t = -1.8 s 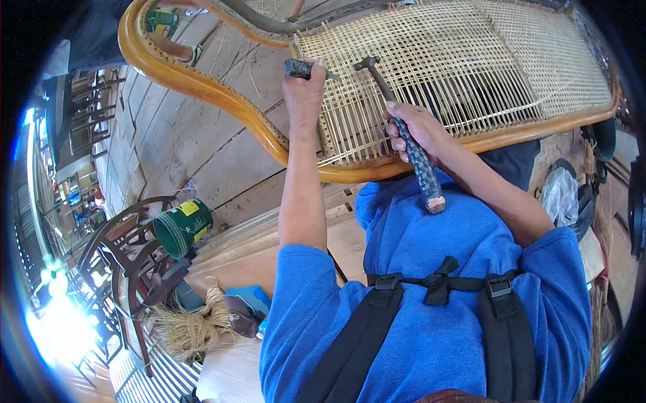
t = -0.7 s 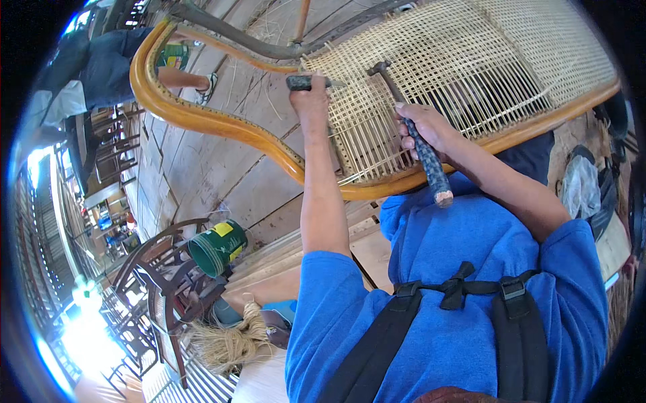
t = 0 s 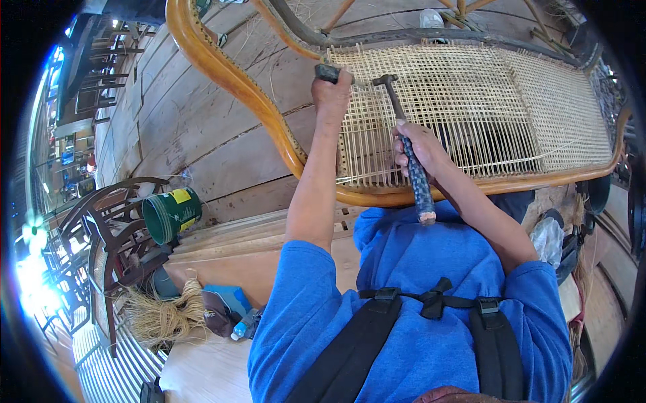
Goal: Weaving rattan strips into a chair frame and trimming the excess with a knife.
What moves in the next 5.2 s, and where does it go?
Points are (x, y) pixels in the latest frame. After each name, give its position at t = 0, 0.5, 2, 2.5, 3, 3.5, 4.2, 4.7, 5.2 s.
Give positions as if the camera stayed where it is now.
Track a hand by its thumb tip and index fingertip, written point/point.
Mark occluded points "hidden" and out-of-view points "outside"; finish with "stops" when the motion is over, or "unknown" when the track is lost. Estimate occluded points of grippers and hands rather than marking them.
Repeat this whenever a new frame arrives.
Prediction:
hammer with black wrapped handle: (408, 147) (418, 152) (427, 172) (434, 172) (432, 178) (428, 181) (433, 180) (438, 173) (435, 165)
small knife with dark wrapped handle: (335, 76) (346, 80) (354, 91) (356, 91) (347, 96) (356, 96) (364, 94) (355, 84) (349, 77)
left hand: (348, 70)/(344, 73) (359, 77)/(354, 79) (369, 91)/(364, 92) (371, 87)/(366, 92) (362, 91)/(358, 94) (374, 95)/(366, 98) (381, 94)/(372, 99) (371, 82)/(366, 87) (367, 76)/(361, 86)
right hand: (397, 121)/(394, 136) (411, 127)/(410, 143) (419, 143)/(416, 158) (428, 145)/(424, 160) (424, 150)/(420, 163) (416, 154)/(415, 168) (422, 151)/(419, 166) (429, 143)/(427, 157) (428, 137)/(423, 151)

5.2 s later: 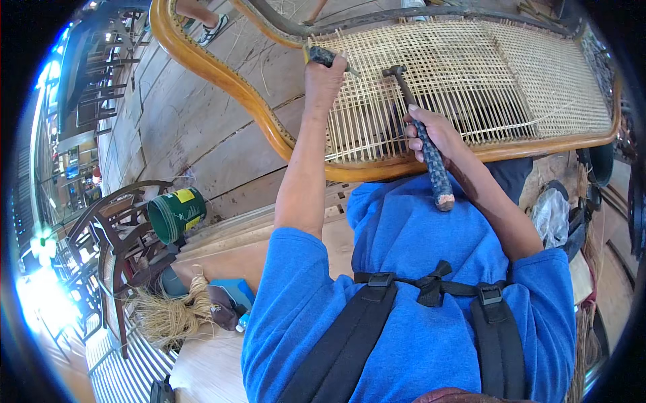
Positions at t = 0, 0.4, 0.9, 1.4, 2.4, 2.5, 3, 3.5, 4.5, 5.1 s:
hammer with black wrapped handle: (421, 135) (419, 131) (425, 137) (430, 146) (440, 144) (444, 146) (429, 152) (530, 220) (425, 132) (425, 130)
small knife with dark wrapped handle: (329, 59) (337, 58) (341, 65) (339, 73) (351, 62) (347, 67) (349, 75) (442, 169) (343, 64) (347, 61)
left hand: (346, 57)/(342, 66) (354, 58)/(346, 64) (356, 61)/(351, 66) (356, 70)/(353, 74) (369, 64)/(359, 73) (363, 65)/(357, 70) (365, 71)/(362, 77) (452, 165)/(450, 151) (359, 59)/(355, 66) (362, 56)/(358, 62)
right hand: (410, 107)/(408, 122) (405, 104)/(405, 119) (415, 108)/(413, 123) (418, 117)/(416, 133) (421, 118)/(418, 131) (432, 117)/(427, 130) (420, 122)/(421, 139) (523, 223)/(524, 224) (418, 102)/(417, 117) (419, 99)/(412, 112)

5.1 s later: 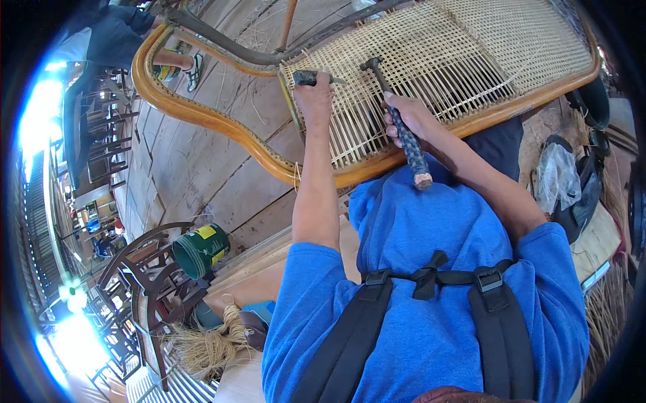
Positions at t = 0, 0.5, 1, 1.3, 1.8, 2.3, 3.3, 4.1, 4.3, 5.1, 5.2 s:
hammer with black wrapped handle: (399, 122) (399, 126) (402, 130) (416, 125) (416, 126) (543, 185) hidden hidden hidden hidden hidden
small knife with dark wrapped handle: (313, 79) (312, 80) (322, 83) (322, 80) (325, 76) (414, 157) (407, 103) (375, 118) (376, 118) (355, 113) (352, 113)
left hand: (325, 70)/(323, 77) (327, 72)/(326, 80) (332, 77)/(332, 87) (334, 72)/(332, 80) (339, 70)/(336, 77) (426, 154)/(424, 133) (367, 123)/(355, 107) (304, 136)/(301, 132) (305, 136)/(304, 136) (305, 127)/(305, 128) (309, 124)/(309, 125)
right hand: (384, 94)/(382, 109) (383, 101)/(389, 116) (385, 107)/(390, 122) (399, 101)/(397, 114) (402, 103)/(401, 118) (531, 189)/(535, 195) (390, 92)/(391, 94) (353, 115)/(364, 124) (354, 116)/(364, 124) (336, 114)/(337, 117) (333, 116)/(332, 117)

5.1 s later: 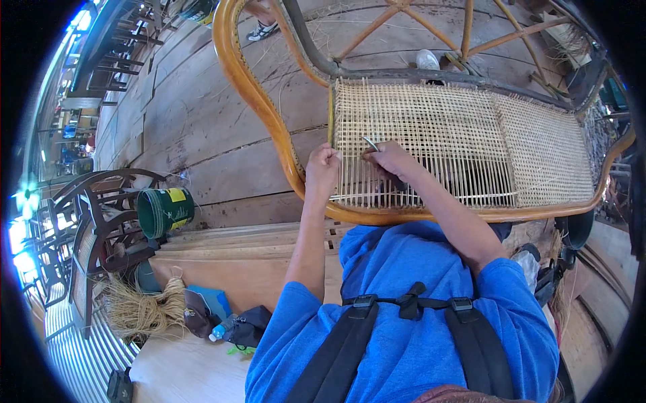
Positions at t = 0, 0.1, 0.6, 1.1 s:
small knife with dark wrapped handle: (384, 162) (381, 161) (396, 145) (383, 163)
left hand: (337, 155)/(335, 155) (342, 155)/(341, 155) (361, 150)/(355, 142) (362, 173)/(359, 172)
right hand: (367, 156)/(366, 157) (364, 156)/(361, 156) (385, 147)/(383, 145) (374, 163)/(376, 162)

